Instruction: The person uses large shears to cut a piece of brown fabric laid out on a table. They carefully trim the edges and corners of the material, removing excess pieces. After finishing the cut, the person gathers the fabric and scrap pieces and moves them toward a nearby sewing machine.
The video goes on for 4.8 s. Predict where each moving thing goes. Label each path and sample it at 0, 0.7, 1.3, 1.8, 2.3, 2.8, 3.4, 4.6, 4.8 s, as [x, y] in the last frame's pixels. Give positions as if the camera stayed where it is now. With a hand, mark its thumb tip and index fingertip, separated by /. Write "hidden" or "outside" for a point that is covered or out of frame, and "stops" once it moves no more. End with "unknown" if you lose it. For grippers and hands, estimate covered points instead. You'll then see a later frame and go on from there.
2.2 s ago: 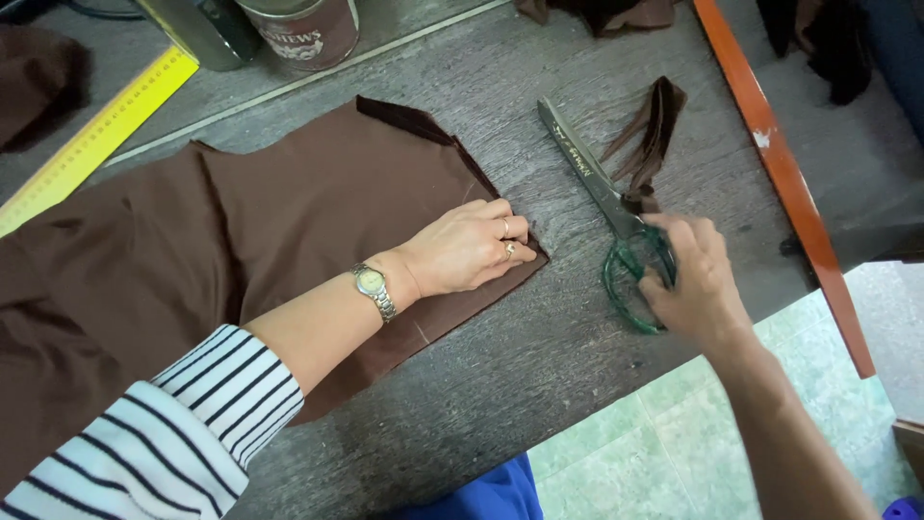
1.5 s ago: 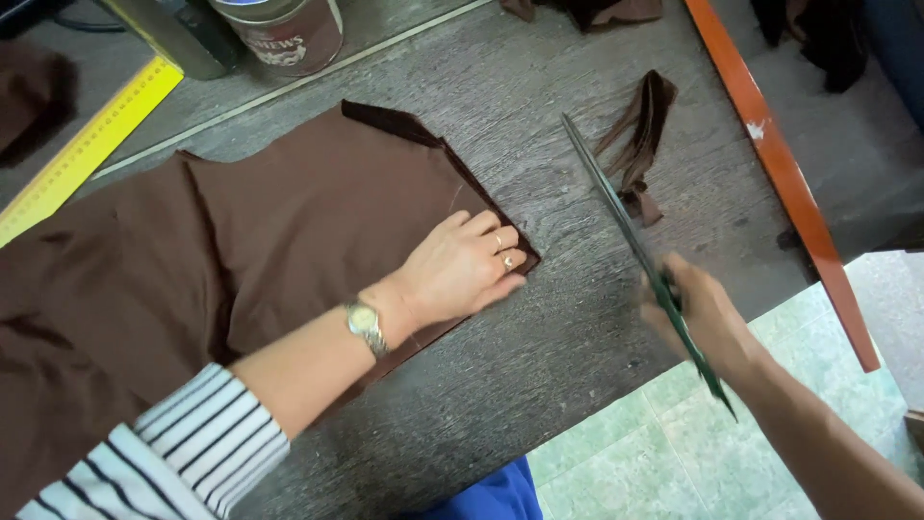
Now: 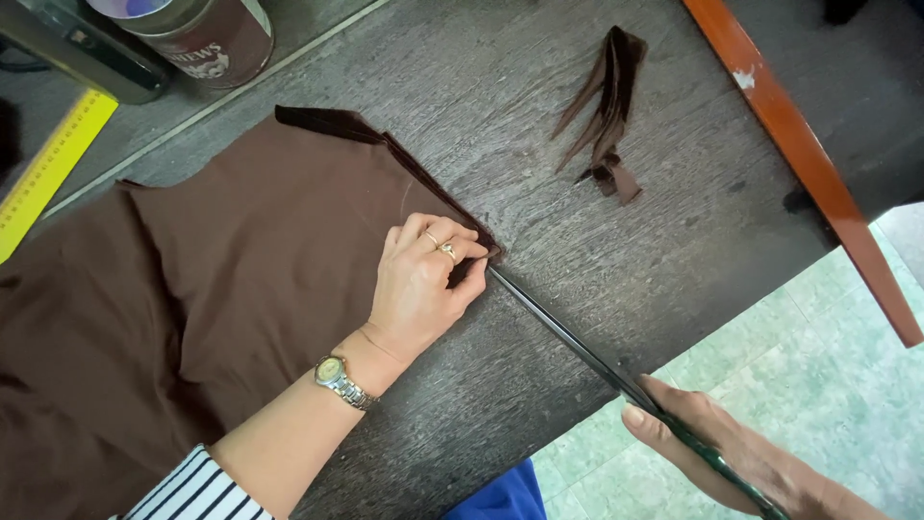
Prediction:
large green-handled shears: [624, 384] [627, 391] [621, 395] [616, 401] [591, 403] [570, 409] [544, 399] [557, 398] [557, 395]
left hand: [482, 256]/[481, 253] [484, 255]/[483, 252] [483, 259]/[482, 256] [481, 261]/[484, 255] [443, 267]/[464, 257] [436, 256]/[472, 257] [427, 256]/[471, 257] [419, 258]/[477, 249] [418, 257]/[477, 248]
right hand: [635, 424]/[623, 370] [630, 419]/[621, 382] [630, 406]/[635, 449] [626, 410]/[630, 453] [613, 424]/[602, 420] [578, 435]/[560, 433] [558, 491]/[543, 429] [547, 415]/[562, 391] [545, 407]/[559, 421]

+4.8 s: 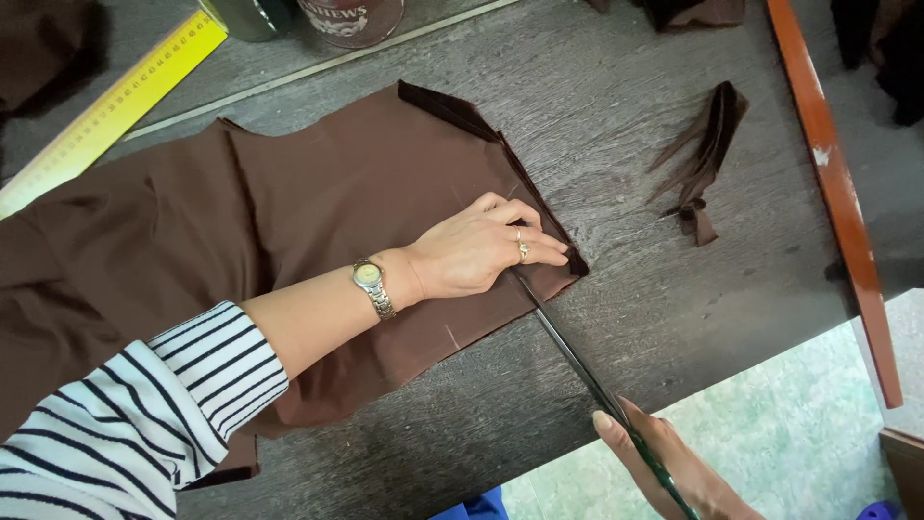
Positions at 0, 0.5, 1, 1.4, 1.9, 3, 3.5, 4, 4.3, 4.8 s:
large green-handled shears: [605, 402] [603, 401] [596, 400] [593, 398] [592, 396] [593, 397] [586, 394] [575, 398] [562, 395] [557, 388]
left hand: [502, 253]/[564, 257] [496, 249]/[565, 254] [495, 245]/[569, 252] [498, 246]/[567, 252] [505, 219]/[523, 197] [508, 236]/[525, 199] [508, 237]/[526, 199] [504, 237]/[522, 200] stops
right hand: [599, 412]/[597, 423] [591, 407]/[573, 423] [586, 417]/[579, 446] [583, 410]/[590, 441] [582, 406]/[583, 439] [586, 412]/[571, 393] [554, 395]/[537, 417] [547, 414]/[531, 436] [536, 403]/[522, 425] [547, 397]/[532, 422]

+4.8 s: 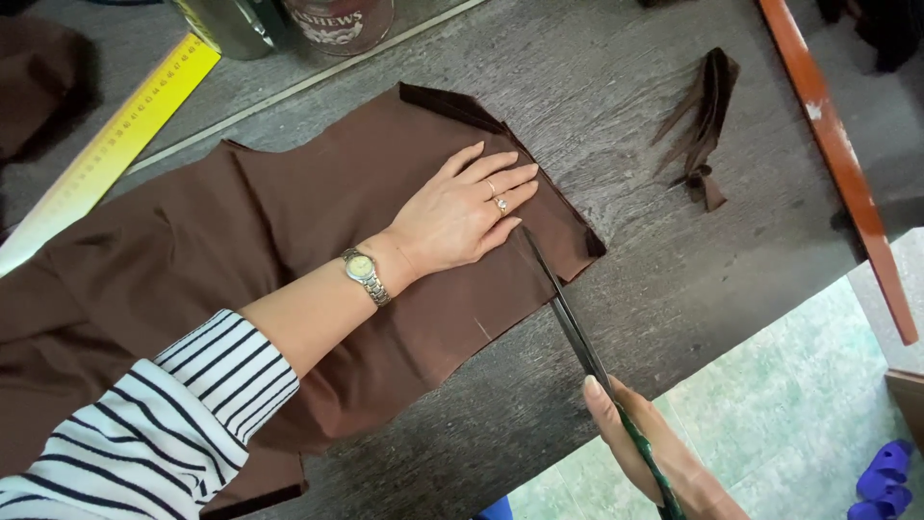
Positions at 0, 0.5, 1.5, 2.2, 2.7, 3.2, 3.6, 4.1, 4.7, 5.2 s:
large green-handled shears: [592, 367] [589, 368] [584, 366] [569, 359] [560, 357] [556, 361] [556, 364] [557, 365] [555, 358] [547, 356]
left hand: [518, 222]/[534, 188] [518, 221]/[534, 186] [510, 215]/[533, 188] stops
right hand: [584, 377]/[571, 403] [580, 378]/[566, 407] [580, 375]/[567, 400] [559, 367]/[573, 414] [547, 365]/[575, 418] [545, 363]/[569, 423] [544, 373]/[543, 416] [544, 375]/[534, 404] [543, 368]/[529, 396] [536, 365]/[542, 362]

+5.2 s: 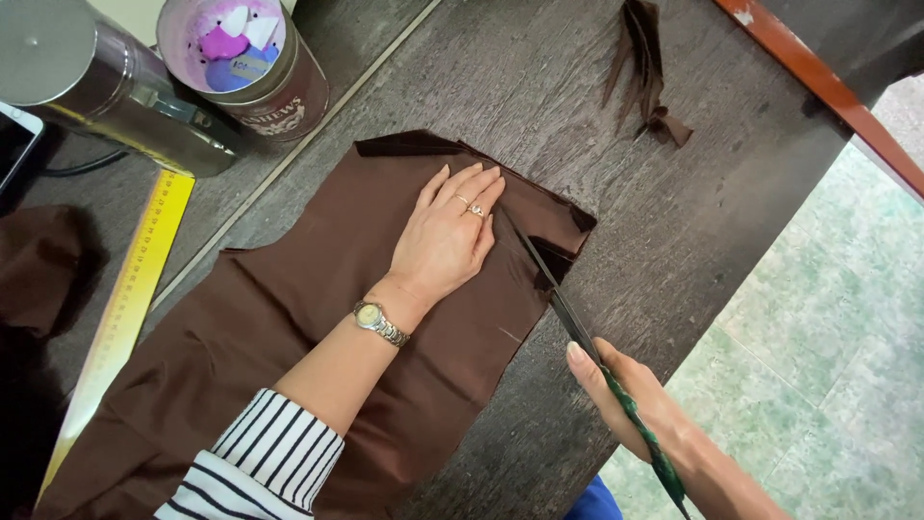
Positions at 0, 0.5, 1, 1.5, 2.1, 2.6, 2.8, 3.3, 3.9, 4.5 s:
large green-handled shears: [579, 335] [571, 335] [568, 338] [559, 333] [548, 336] [546, 335] [542, 334] [531, 322] [521, 327] [508, 310]
left hand: [489, 216]/[503, 181] [488, 217]/[501, 182] [491, 217]/[503, 176] [490, 217]/[497, 177] [489, 219]/[496, 179] [481, 210]/[493, 173] [482, 210]/[494, 171] [482, 209]/[495, 169] stops
right hand: [569, 348]/[578, 342] [559, 341]/[578, 391] [555, 344]/[561, 354] [544, 338]/[562, 390] [532, 341]/[545, 395] [528, 341]/[530, 378] [521, 337]/[536, 365] [514, 328]/[538, 374] [500, 330]/[521, 386] [488, 309]/[505, 368]

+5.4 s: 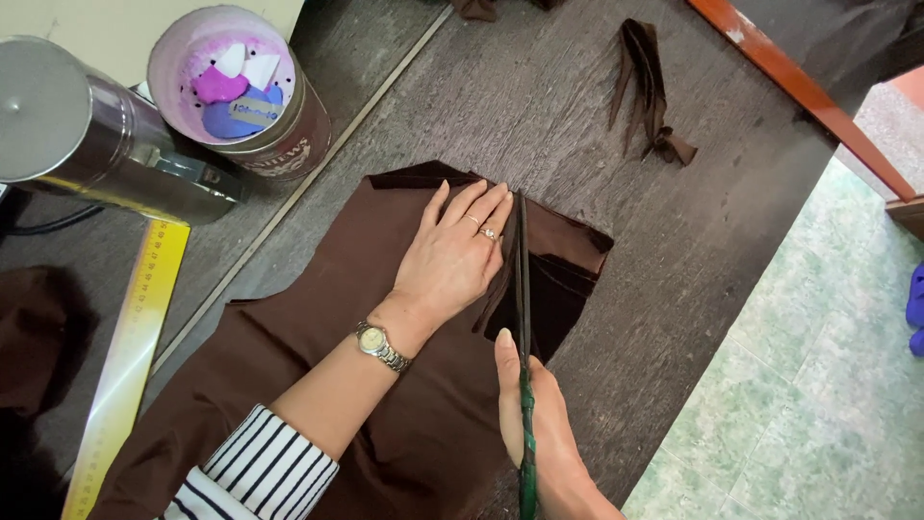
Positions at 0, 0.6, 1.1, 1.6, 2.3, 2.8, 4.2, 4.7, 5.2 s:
large green-handled shears: [523, 338] [521, 341] [527, 333] [521, 331] [522, 332] [674, 279] [692, 128] stops
small brown fabric corner offcut: hidden hidden hidden [574, 248] [574, 248] [574, 248] [571, 237] [606, 219] [605, 222]
left hand: [498, 240]/[509, 197] [497, 241]/[510, 200] [496, 243]/[508, 202] [497, 243]/[509, 202] [497, 243]/[511, 201] [519, 244]/[516, 196] [570, 272]/[520, 224] stops
right hand: [506, 331]/[494, 389] [499, 332]/[517, 394] [510, 319]/[518, 388] [505, 322]/[512, 383] [506, 320]/[501, 384] [647, 281]/[652, 314] [546, 207]/[524, 185] [618, 171]/[608, 158] [629, 227]/[604, 213]

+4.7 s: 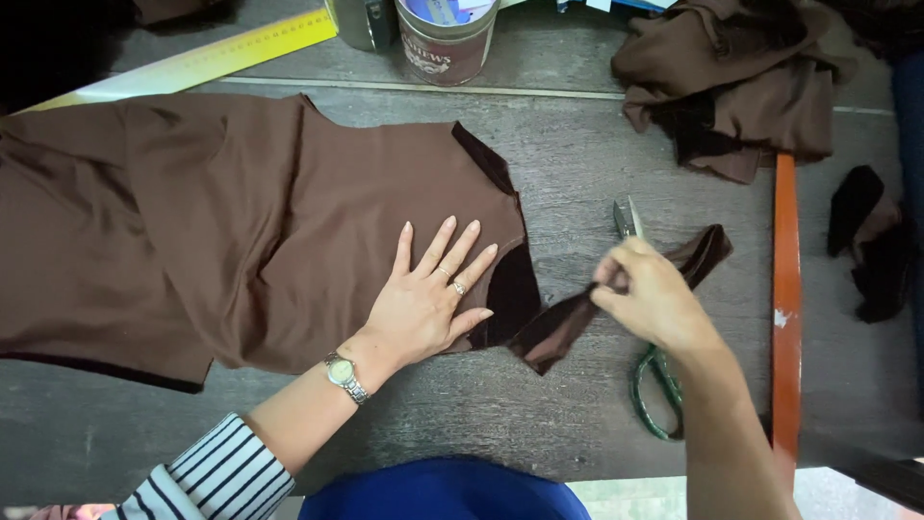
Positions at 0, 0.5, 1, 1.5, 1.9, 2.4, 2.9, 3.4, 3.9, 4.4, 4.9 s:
large green-handled shears: [653, 306] [653, 306] [653, 306] [653, 306] [661, 334] [681, 359] [549, 413] [454, 509] [432, 510] stops
large brown fabric garment piece: [267, 235] [267, 235] [267, 235] [267, 235] [267, 235] [267, 235] [267, 235] [283, 221] stops
small brown fabric corner offcut: [560, 326] [559, 331] [698, 218] [706, 213] stops
left hand: [490, 314]/[496, 249] [492, 315]/[498, 249] [491, 313]/[495, 248] [359, 332]/[364, 319] [377, 362]/[385, 347] [332, 383]/[345, 350] [324, 381]/[348, 347] [289, 363]/[315, 360] [299, 338]/[322, 333] [302, 328]/[325, 331] [323, 335]/[312, 343]
right hand: [597, 300]/[601, 286] [564, 343]/[559, 315] [683, 291]/[740, 240] [670, 379]/[690, 333] [664, 391]/[690, 329] [663, 371]/[673, 363] [560, 424]/[573, 433] outside/[506, 505] outside/[490, 502] outside/[494, 491] outside/[495, 492]

